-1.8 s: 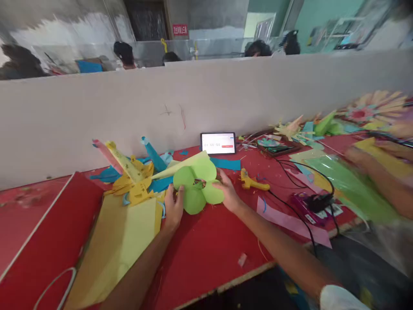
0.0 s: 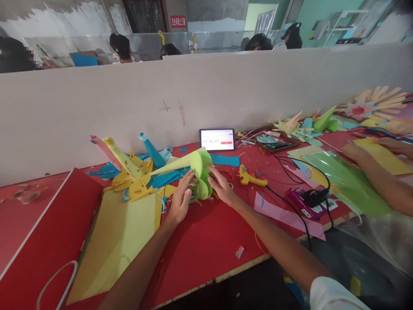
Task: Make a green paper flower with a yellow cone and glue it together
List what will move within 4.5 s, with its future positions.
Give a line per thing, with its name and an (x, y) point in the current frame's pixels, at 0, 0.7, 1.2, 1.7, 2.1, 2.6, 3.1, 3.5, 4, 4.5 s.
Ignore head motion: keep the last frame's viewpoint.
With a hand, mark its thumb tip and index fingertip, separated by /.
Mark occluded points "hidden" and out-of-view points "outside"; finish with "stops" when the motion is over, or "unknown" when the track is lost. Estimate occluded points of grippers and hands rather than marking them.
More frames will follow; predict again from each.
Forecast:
green paper flower cutout: (201, 172) (200, 176) (200, 187) (198, 183) (196, 182) (198, 181) (188, 154) (182, 146) (172, 143) (177, 145)
scissors with yellow and red handles: (202, 178) (202, 178) (202, 178) (202, 178) (202, 178) (202, 178) (202, 178) (208, 175) (207, 171) hidden
left hand: (191, 189)/(195, 174) (193, 185)/(190, 175) (195, 186)/(191, 175) (191, 184)/(187, 187) (192, 183)/(190, 187) (197, 179)/(185, 185) (185, 153)/(173, 163) (181, 152)/(174, 153) (175, 149)/(163, 148) (184, 152)/(165, 147)
right hand: (208, 178)/(203, 164) (206, 181)/(206, 161) (203, 182)/(201, 170) (201, 183)/(203, 168) (204, 181)/(203, 172) (209, 177)/(207, 172) (219, 182)/(218, 179) (217, 179)/(214, 171) (211, 180)/(218, 179) unknown

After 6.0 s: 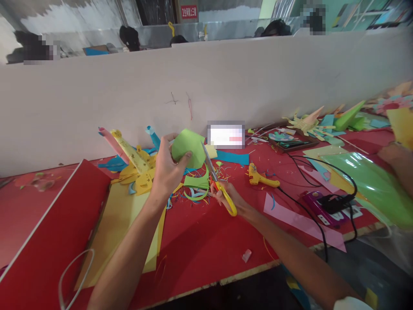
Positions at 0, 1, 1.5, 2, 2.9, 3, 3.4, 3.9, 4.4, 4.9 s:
green paper flower cutout: (189, 148) hidden hidden (197, 156) (200, 159) (201, 159) (203, 160) (203, 159) (199, 166) (213, 166)
scissors with yellow and red handles: (215, 179) (217, 179) (215, 179) (218, 179) (217, 179) (217, 179) (217, 179) (218, 179) (224, 177) (240, 175)
right hand: (214, 190)/(215, 195) (217, 190)/(213, 195) (218, 190)/(208, 197) (221, 188)/(213, 199) (225, 185)/(212, 201) (225, 185)/(212, 202) (224, 184)/(213, 201) (220, 184)/(215, 199) (215, 193)/(213, 192) (213, 183)/(220, 183)

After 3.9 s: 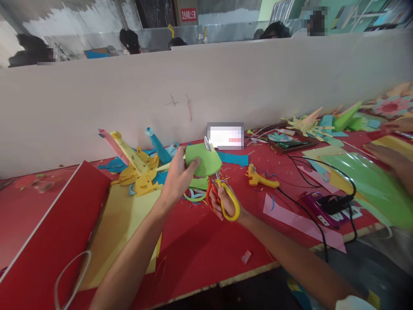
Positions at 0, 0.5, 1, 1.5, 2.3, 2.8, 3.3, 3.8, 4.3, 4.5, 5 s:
green paper flower cutout: (203, 160) (198, 167) (212, 167) (192, 149) (192, 148) (192, 150) (196, 149) (197, 151) (200, 153) (201, 154) (203, 155)
scissors with yellow and red handles: (216, 180) (222, 177) (232, 177) (224, 176) (214, 181) stops
left hand: (200, 157)/(195, 154) (200, 163)/(199, 156) (223, 176)/(217, 165) (204, 158)/(198, 153) (201, 157)/(198, 155) (204, 156)/(200, 154) (197, 152)/(191, 157) (196, 150)/(189, 156) (200, 155)/(192, 152) (201, 156)/(193, 151) (202, 157)/(196, 151)
right hand: (220, 185)/(214, 201) (215, 194)/(212, 193) (212, 184)/(220, 184) (222, 186)/(211, 187) (216, 195)/(210, 198) (219, 193)/(209, 201) (222, 188)/(212, 199) (221, 188)/(212, 200) (221, 187)/(212, 200) stops

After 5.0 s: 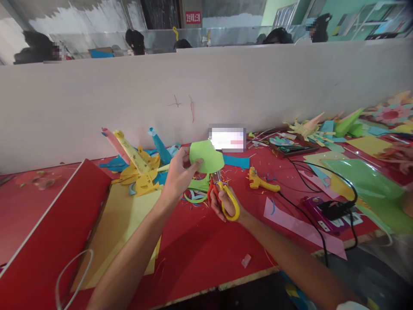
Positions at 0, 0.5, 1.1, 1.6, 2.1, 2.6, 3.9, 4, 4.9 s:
green paper flower cutout: (206, 157) (203, 156) (200, 161) (206, 175) (204, 184) (205, 179) (203, 174) (203, 175) (202, 179)
scissors with yellow and red handles: (217, 181) (222, 178) (216, 180) (220, 182) (230, 189) stops
left hand: (204, 159)/(199, 153) (202, 156)/(193, 158) (196, 158)/(193, 161) (200, 167)/(196, 175) (202, 177)/(198, 181) (207, 180)/(200, 182) (202, 180)/(201, 183) (202, 180)/(201, 178) (189, 172)/(190, 174)
right hand: (220, 190)/(214, 202) (213, 184)/(222, 185) (223, 181)/(224, 177) (226, 177)/(224, 177) (208, 174)/(210, 179) (210, 178)/(216, 183) (210, 177)/(215, 183) (210, 177)/(216, 182) (219, 169)/(223, 180)

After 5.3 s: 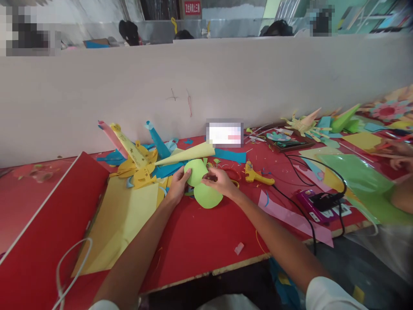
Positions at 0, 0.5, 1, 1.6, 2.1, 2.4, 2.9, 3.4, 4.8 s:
green paper flower cutout: (203, 183) (205, 177) (202, 176) (191, 171) (198, 170) (197, 167) (200, 167) (201, 167) (200, 176)
left hand: (192, 169)/(192, 173) (199, 175)/(196, 180) (199, 175)/(198, 175) (199, 179)/(197, 176) (189, 168)/(187, 164) (187, 167)/(178, 158) (192, 172)/(190, 161) (193, 173)/(188, 158) (201, 178)/(189, 157)
right hand: (199, 180)/(204, 177) (202, 174)/(207, 174) (209, 167)/(216, 172) (193, 187)/(194, 171) (211, 168)/(211, 161) (215, 163)/(217, 158) (214, 166)/(210, 159) (216, 170)/(210, 154) (202, 178)/(199, 162)

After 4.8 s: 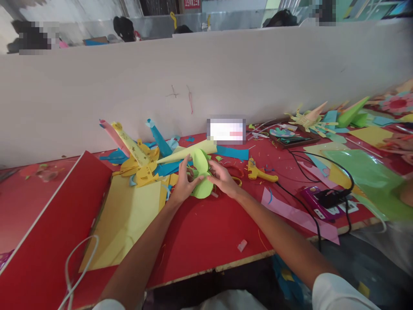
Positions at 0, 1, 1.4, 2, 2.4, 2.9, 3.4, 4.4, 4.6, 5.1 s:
green paper flower cutout: (202, 174) (201, 169) (202, 167) (206, 175) (202, 171) (202, 175) (197, 171) (182, 135) (185, 137) (188, 140)
scissors with yellow and red handles: (225, 173) (225, 173) (225, 173) (225, 173) (225, 173) (225, 173) (216, 173) (215, 164) (215, 161) (209, 165)
left hand: (203, 175)/(190, 155) (191, 168)/(191, 169) (197, 171)/(190, 167) (200, 174)/(200, 163) (201, 174)/(194, 163) (201, 173)/(195, 171) (196, 169)/(190, 170) (180, 136)/(173, 138) (184, 138)/(178, 136) (189, 147)/(182, 137)
right hand: (204, 175)/(200, 160) (211, 170)/(208, 163) (212, 173)/(212, 170) (209, 176)/(215, 176) (215, 161)/(209, 158) (212, 166)/(210, 166) (229, 177)/(224, 172) unknown

